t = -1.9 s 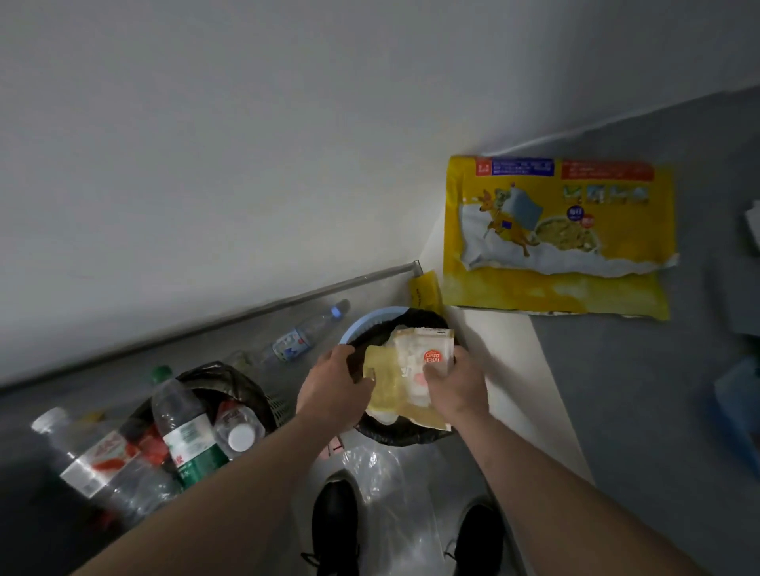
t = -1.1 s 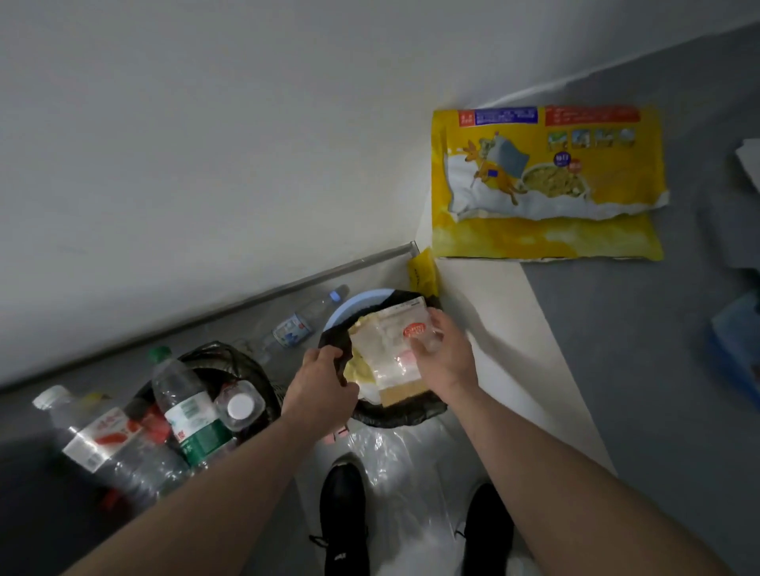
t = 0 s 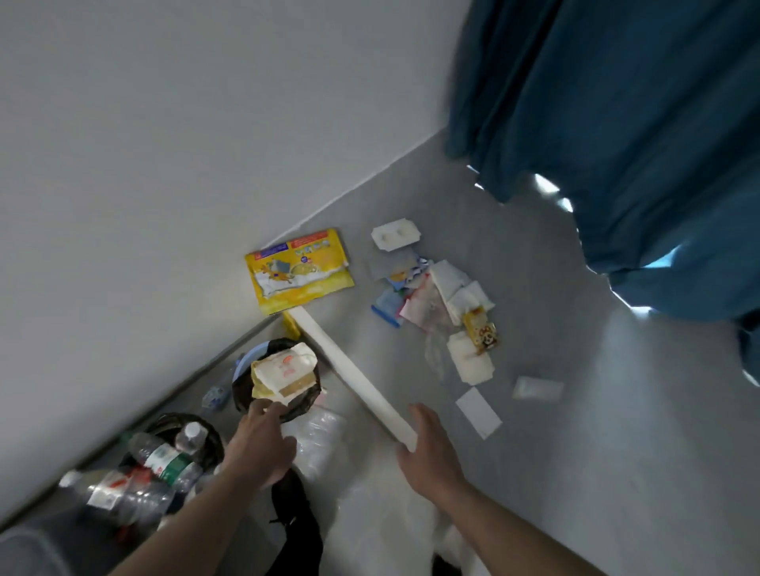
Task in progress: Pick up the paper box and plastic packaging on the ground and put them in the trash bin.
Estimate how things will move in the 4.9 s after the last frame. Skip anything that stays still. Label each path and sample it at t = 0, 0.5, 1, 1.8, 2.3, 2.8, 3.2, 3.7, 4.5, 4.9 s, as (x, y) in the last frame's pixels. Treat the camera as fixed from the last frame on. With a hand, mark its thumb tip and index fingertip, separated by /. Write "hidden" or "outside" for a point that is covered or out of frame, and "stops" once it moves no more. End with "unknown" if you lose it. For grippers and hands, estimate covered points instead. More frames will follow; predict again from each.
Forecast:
small clear plastic pouch: (538, 388) (538, 388) (538, 388) (526, 383) (505, 340) hidden hidden hidden hidden hidden
bunch of whitish plastic bags: (458, 291) (458, 291) (458, 291) (458, 291) (458, 291) (456, 316) (542, 344) (555, 392) (597, 429) (643, 469)
yellow panda snack packet: (480, 329) (480, 329) (480, 329) (480, 329) (480, 329) (480, 329) (480, 329) (502, 355) (538, 398) (556, 434)
flat white card: (479, 412) (479, 412) (479, 412) (479, 412) (479, 412) (479, 412) (489, 431) (495, 438) (548, 420) (557, 471)
white tray with square recesses: (470, 357) (470, 357) (470, 357) (470, 357) (468, 366) (467, 384) (473, 396) (479, 408) (486, 353) (486, 353)
left hand: (292, 431)/(284, 411) (493, 542)/(473, 492) (545, 499)/(523, 456) (500, 424)/(497, 353) (494, 422)/(495, 379) (472, 438)/(475, 416) (474, 457)/(481, 414) (474, 439)/(482, 391) (547, 418)/(536, 402) (548, 441)/(545, 418)
right hand: (401, 442)/(409, 407) (613, 553)/(610, 500) (663, 532)/(664, 481) (525, 398)/(536, 369) (509, 351)/(514, 350) (482, 317)/(481, 311) (548, 352)/(557, 359) (567, 397)/(575, 406) (613, 440)/(623, 449) (659, 475)/(668, 482)

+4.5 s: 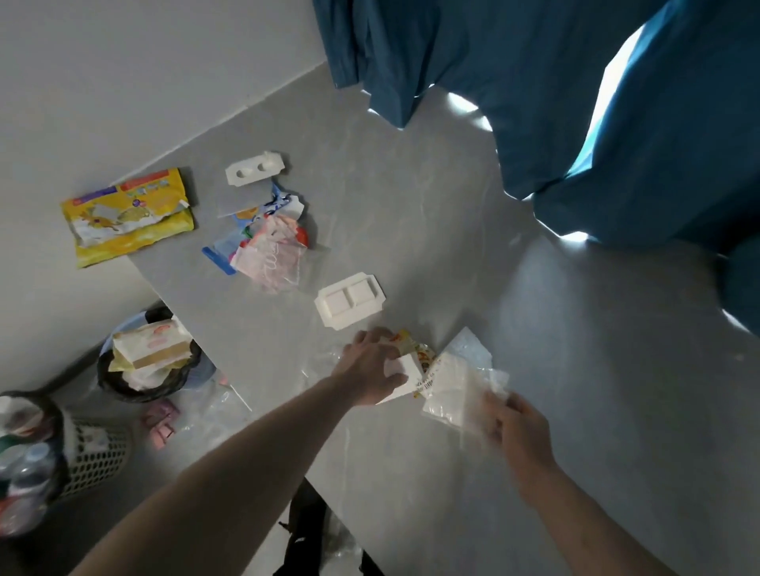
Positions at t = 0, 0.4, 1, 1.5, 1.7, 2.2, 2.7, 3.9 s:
bunch of whitish plastic bags: (461, 384) (519, 437) outside outside outside outside outside (165, 330)
yellow panda snack packet: (411, 353) (445, 403) outside outside hidden outside outside (117, 327)
flat white card: (401, 376) (356, 437) outside outside hidden outside outside (124, 346)
left hand: (403, 375)/(398, 356) (412, 406)/(413, 377) outside outside unknown
right hand: (484, 398)/(491, 410) (540, 445)/(548, 455) outside outside outside outside outside (163, 338)/(168, 337)

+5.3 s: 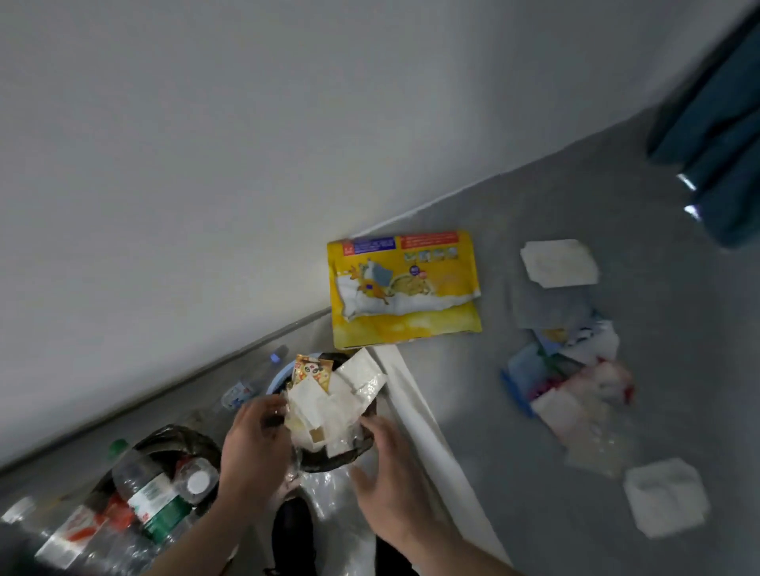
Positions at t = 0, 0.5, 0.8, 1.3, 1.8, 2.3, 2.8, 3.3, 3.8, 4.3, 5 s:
translucent plastic bag: hidden hidden hidden (340, 482) (340, 482) (340, 482) (355, 477) outside outside outside outside
left hand: (283, 432)/(288, 406) (385, 329)/(380, 292) (487, 391)/(487, 356) outside outside outside (387, 545)/(361, 481) outside outside outside unknown
right hand: (355, 467)/(360, 420) (586, 444)/(618, 407) (626, 467)/(667, 431) outside outside outside outside outside outside outside unknown

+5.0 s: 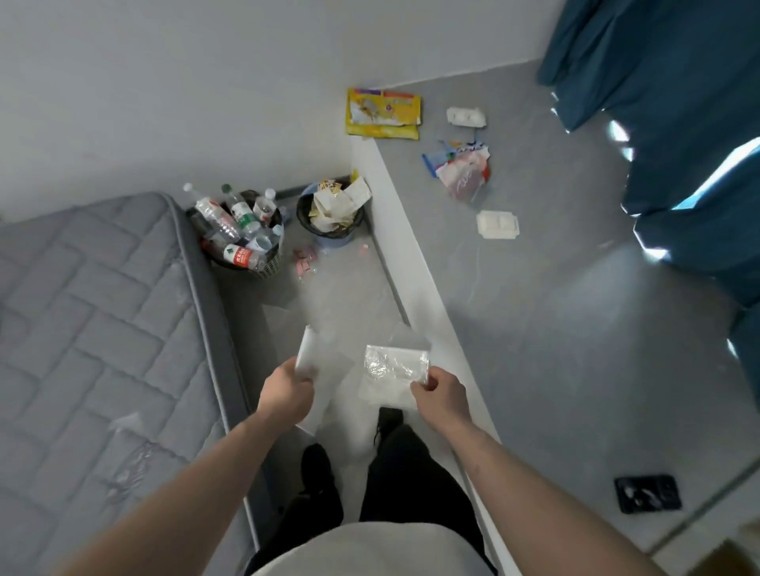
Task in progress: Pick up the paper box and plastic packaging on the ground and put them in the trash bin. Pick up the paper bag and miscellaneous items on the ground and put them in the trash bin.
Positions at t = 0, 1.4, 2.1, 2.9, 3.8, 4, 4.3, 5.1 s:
clear plastic bag with white label: (395, 371) (370, 135) (338, 190) (347, 211) (338, 200) stops
translucent plastic bag: (316, 374) (299, 143) (304, 166) (328, 214) (324, 193) stops
left hand: (303, 381)/(313, 373) (287, 110)/(286, 113) (300, 152)/(296, 142) (326, 210)/(333, 192) (321, 190)/(322, 183) (324, 171)/(327, 164) (344, 114)/(346, 100) (388, 97)/(383, 93)
right hand: (420, 388)/(430, 396) (388, 120)/(397, 114) (338, 174)/(341, 169) (341, 207)/(345, 193) (346, 194)/(348, 185) (350, 179)/(346, 170) (388, 154)/(384, 132) (479, 219)/(511, 218)

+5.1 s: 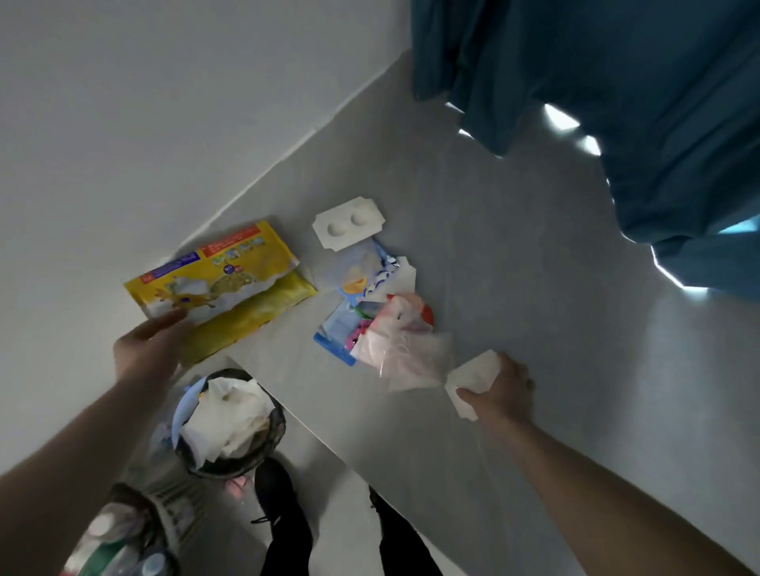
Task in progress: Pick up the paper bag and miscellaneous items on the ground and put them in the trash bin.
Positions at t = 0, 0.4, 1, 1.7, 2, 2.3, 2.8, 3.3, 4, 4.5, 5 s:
large yellow cereal bag: (221, 291) (213, 324) (228, 371) (221, 454) outside outside outside outside (198, 434) (200, 405) (183, 414)
white tray with square recesses: (474, 382) (481, 404) (438, 369) (449, 400) (506, 483) outside outside outside (232, 428) (241, 420) (232, 423)
pink and clear plastic packaging: (400, 341) (400, 341) (400, 341) (413, 368) (466, 416) outside outside (116, 549) (201, 401) (232, 392) (214, 394)
left hand: (192, 316)/(180, 305) (202, 354)/(185, 346) (185, 424)/(181, 411) (156, 554)/(150, 530) outside outside outside outside (170, 469)/(180, 447) (201, 460)/(192, 419) (185, 463)/(180, 414)
right hand: (456, 393)/(497, 358) (480, 433)/(496, 369) (445, 390)/(444, 357) (434, 409)/(455, 391) (509, 516)/(521, 486) outside outside outside (214, 426)/(225, 390) (234, 412)/(245, 393) (220, 431)/(236, 389)

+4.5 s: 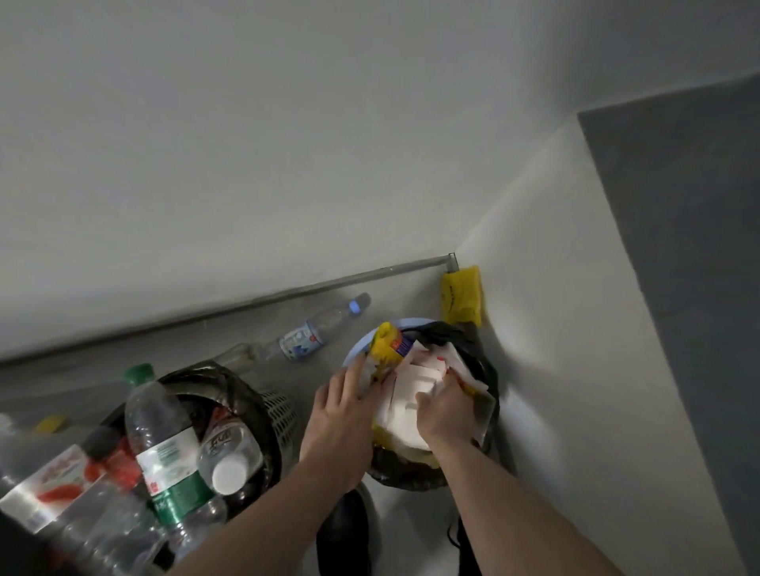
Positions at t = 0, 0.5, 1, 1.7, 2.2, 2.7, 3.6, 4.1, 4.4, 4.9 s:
large yellow cereal bag: (386, 350) (374, 355) (343, 377) stops
white tray with square recesses: (412, 401) (420, 409) (437, 410) stops
pink and clear plastic packaging: (430, 361) (430, 357) (402, 374) stops
left hand: (364, 437)/(384, 371) (360, 441)/(392, 363) (411, 481)/(428, 408) outside outside outside outside outside outside unknown
right hand: (422, 391)/(442, 373) (411, 416)/(459, 371) (527, 557)/(536, 462) outside outside outside outside outside outside outside

